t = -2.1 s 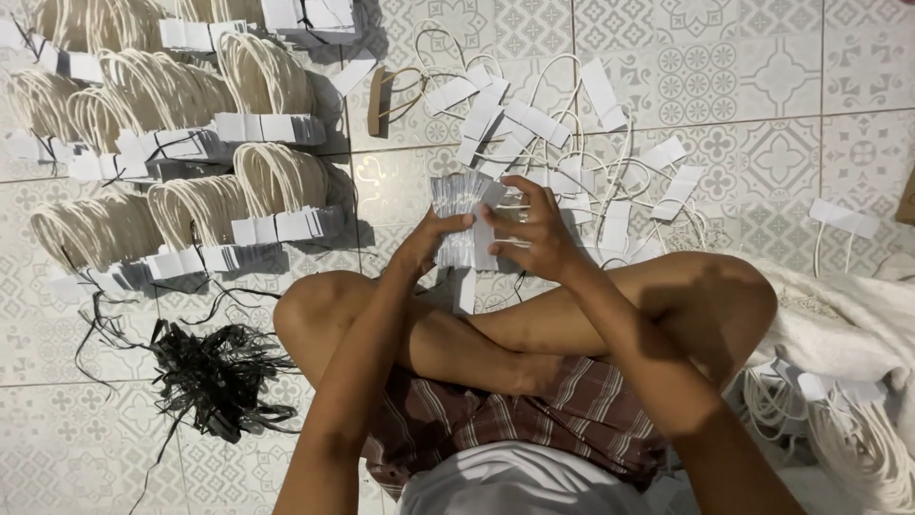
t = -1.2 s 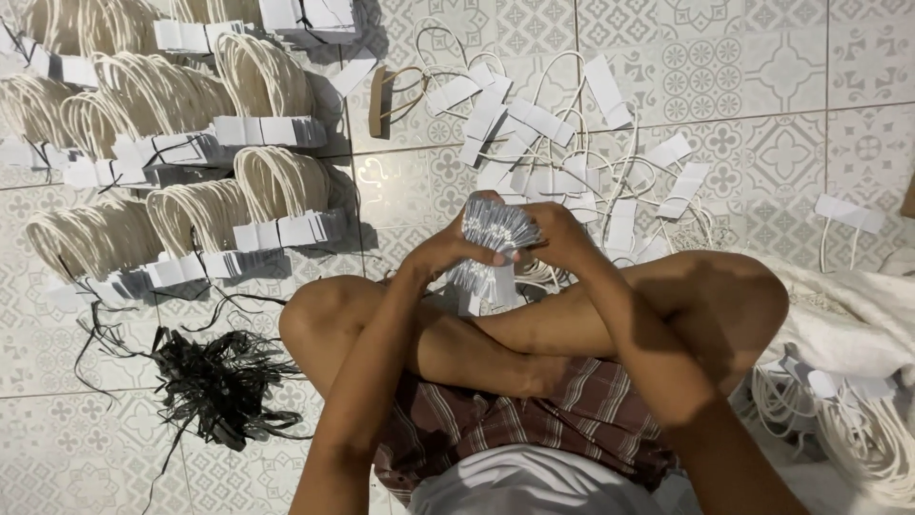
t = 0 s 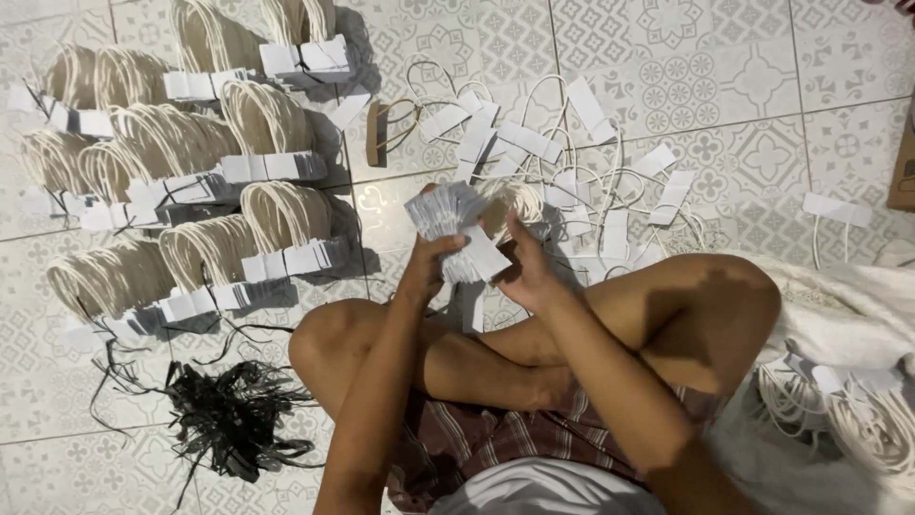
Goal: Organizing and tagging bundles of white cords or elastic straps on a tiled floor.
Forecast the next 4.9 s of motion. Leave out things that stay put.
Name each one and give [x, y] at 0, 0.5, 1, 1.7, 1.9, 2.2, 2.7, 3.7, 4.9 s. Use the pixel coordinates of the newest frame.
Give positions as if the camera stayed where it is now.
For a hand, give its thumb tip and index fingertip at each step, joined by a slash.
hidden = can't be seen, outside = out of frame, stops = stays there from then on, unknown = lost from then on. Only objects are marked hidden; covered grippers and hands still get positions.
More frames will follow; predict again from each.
bundle of white cord handles with paper tabs: [469, 226] [475, 219] [491, 211] [453, 255] [437, 254] [443, 248] [418, 233] [432, 234] [488, 216]
left hand: [469, 238]/[449, 190] [443, 234]/[462, 208] [450, 220]/[483, 210] [445, 198]/[401, 169] [431, 200]/[382, 179] [427, 194]/[402, 161] [459, 182]/[386, 156] [441, 209]/[443, 205] [486, 232]/[473, 164]
right hand: [516, 204]/[480, 224] [514, 209]/[504, 213] [518, 203]/[526, 199] [446, 296]/[434, 240] [424, 294]/[402, 233] [422, 296]/[418, 240] [403, 265]/[392, 223] [410, 257]/[403, 219] [508, 198]/[491, 170]

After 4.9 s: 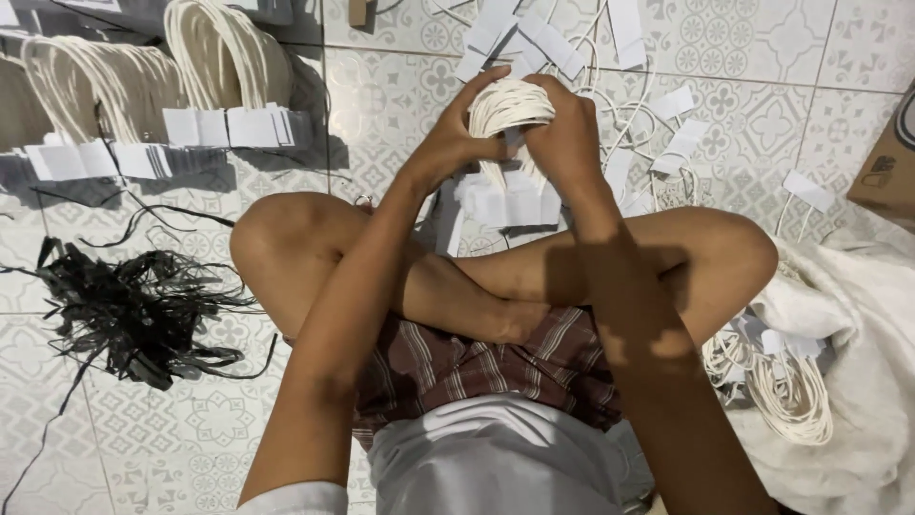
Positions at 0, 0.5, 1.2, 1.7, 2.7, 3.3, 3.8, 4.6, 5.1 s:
bundle of white cord handles with paper tabs: [510, 140] [514, 154] [513, 168] [511, 167] [560, 140] [546, 134] [529, 127] [532, 150] [532, 155]
left hand: [505, 158]/[507, 71] [534, 170]/[523, 73] [529, 174]/[526, 85] [526, 170]/[518, 67] [550, 169]/[496, 52] [543, 139]/[490, 60] [527, 134]/[479, 73] [529, 145]/[505, 94] [538, 165]/[530, 82]
right hand: [540, 122]/[528, 83] [527, 104]/[524, 110] [513, 152]/[509, 72] [535, 136]/[508, 94] [614, 120]/[604, 115] [581, 121]/[600, 114] [531, 156]/[579, 105] [527, 171]/[563, 82] [546, 143]/[551, 89]

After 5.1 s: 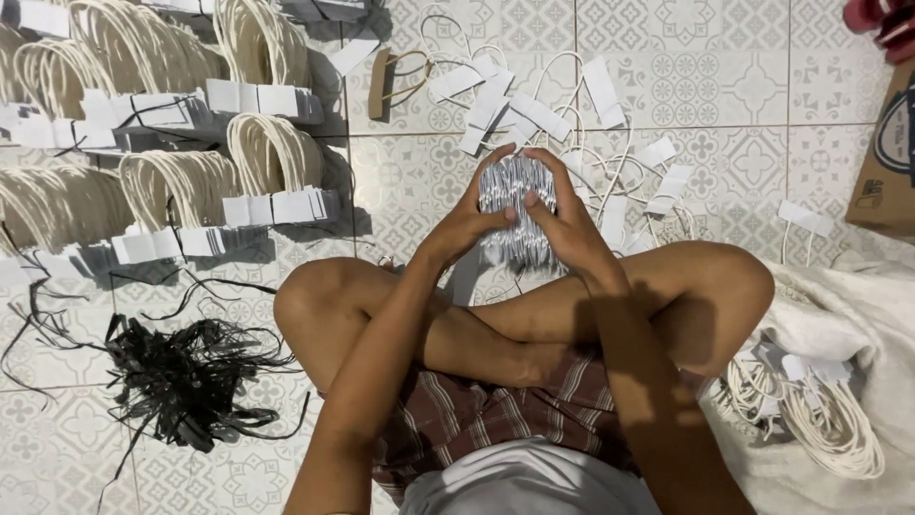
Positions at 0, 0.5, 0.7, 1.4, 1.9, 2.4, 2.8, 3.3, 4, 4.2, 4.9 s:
bundle of white cord handles with paper tabs: [518, 205] [515, 208] [514, 211] [514, 200] [509, 190] [492, 175] [511, 175] [518, 161] [471, 141] [421, 136] [424, 149]
left hand: [522, 212]/[510, 146] [511, 202]/[500, 154] [511, 201]/[502, 160] [538, 226]/[506, 157] [532, 216]/[500, 154] [517, 192]/[473, 137] [459, 176]/[485, 141] [535, 191]/[476, 149] [451, 160]/[397, 147] [418, 141]/[356, 145] [416, 154]/[359, 156]
right hand: [526, 193]/[527, 150] [520, 192]/[523, 154] [517, 187]/[517, 157] [553, 179]/[546, 159] [560, 159]/[552, 132] [482, 212]/[510, 177] [498, 212]/[535, 172] [528, 188]/[541, 170] [445, 216]/[431, 191] [479, 214]/[482, 195] [517, 247]/[513, 243]

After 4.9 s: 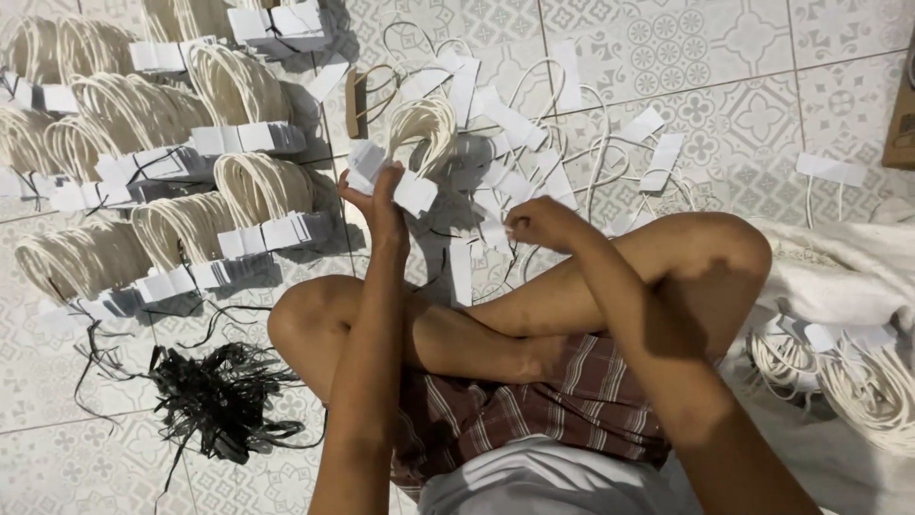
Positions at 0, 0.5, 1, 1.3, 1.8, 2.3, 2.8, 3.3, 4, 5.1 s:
bundle of white cord handles with paper tabs: [407, 154] [409, 157] [436, 152] [462, 167] [474, 174] [473, 171] [476, 164] [475, 164] [471, 173] [362, 134]
white cord handle with paper tab: [552, 179] [550, 192] [544, 181] [527, 177] [467, 189] [470, 203] [464, 183] hidden hidden hidden
left hand: [397, 162]/[348, 170] [395, 163]/[356, 162] [428, 153]/[379, 153] [464, 163]/[412, 147] [465, 167]/[419, 148] [458, 165]/[414, 150] [460, 171]/[421, 155] [475, 176]/[420, 157] [485, 189]/[439, 149] [360, 147]/[323, 168]
right hand: [515, 238]/[512, 235] [542, 193]/[542, 178] [561, 169]/[567, 154] [555, 174]/[565, 155] [469, 199]/[484, 180] [462, 213]/[462, 191] [459, 205]/[464, 175] [458, 215]/[464, 181] [466, 190]/[494, 135] [467, 104]/[461, 82]

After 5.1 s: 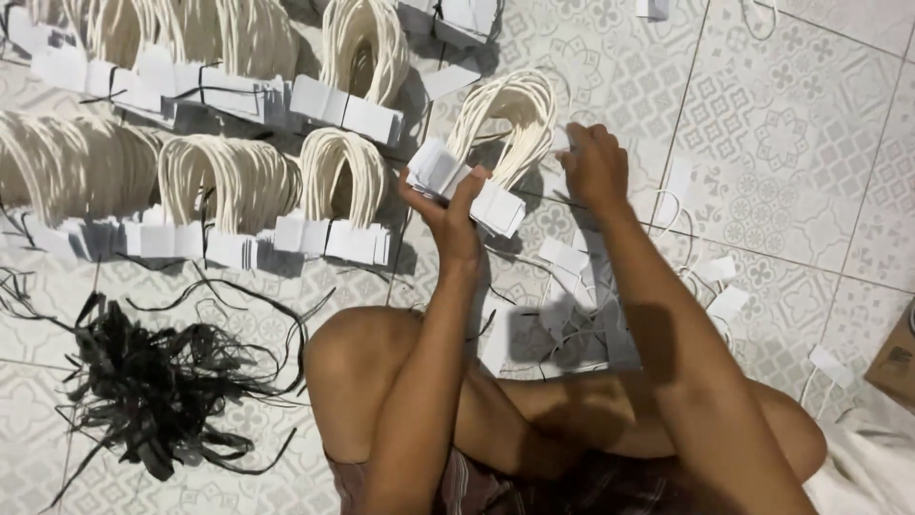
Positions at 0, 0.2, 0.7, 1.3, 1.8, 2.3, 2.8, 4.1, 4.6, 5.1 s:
bundle of white cord handles with paper tabs: [486, 154] [489, 155] [492, 155] [488, 153] [490, 153] [492, 156] [505, 184] [585, 288] [592, 289] [602, 282]
white cord handle with paper tab: [563, 143] [568, 206] [571, 142] [582, 155] [570, 200] [561, 220] [605, 236] [608, 313] [603, 314] [595, 295]
white cord handle with paper tab: [630, 169] [630, 169] [630, 169] [630, 169] [630, 169] [593, 230] [704, 354] hidden hidden hidden
left hand: [484, 170]/[416, 165] [483, 173]/[418, 170] [485, 176]/[424, 168] [481, 173]/[420, 172] [491, 165]/[422, 165] [495, 167]/[428, 162] [509, 194]/[435, 172] [573, 288]/[537, 233] [578, 279]/[532, 236] [581, 288]/[541, 235]
right hand: [563, 156]/[567, 133] [567, 167]/[570, 165] [603, 117]/[600, 103] [609, 117]/[610, 121] [598, 168]/[612, 135] [574, 184]/[572, 175] [652, 238]/[649, 223] [585, 321]/[613, 261] [580, 316]/[591, 267] [576, 299]/[595, 254]

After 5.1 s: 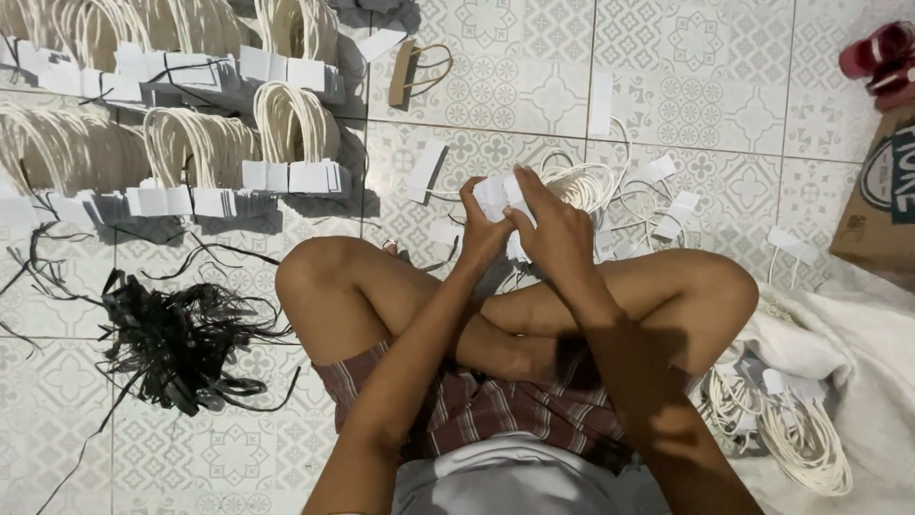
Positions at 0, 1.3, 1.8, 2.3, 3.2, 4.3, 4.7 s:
bundle of white cord handles with paper tabs: [536, 197] [504, 172] [494, 172] [497, 172] [521, 191] [512, 166] [506, 167]
left hand: [521, 209]/[482, 174] [477, 183]/[446, 183] [455, 184]/[457, 187] [453, 173]/[470, 179] [507, 195]/[476, 163] [499, 180]/[455, 158] [462, 201]/[447, 162]
right hand: [510, 212]/[518, 169] [482, 227]/[498, 190] [470, 228]/[487, 199] [479, 240]/[501, 209] [486, 219]/[521, 193] [477, 205]/[508, 181] [470, 197]/[502, 181]

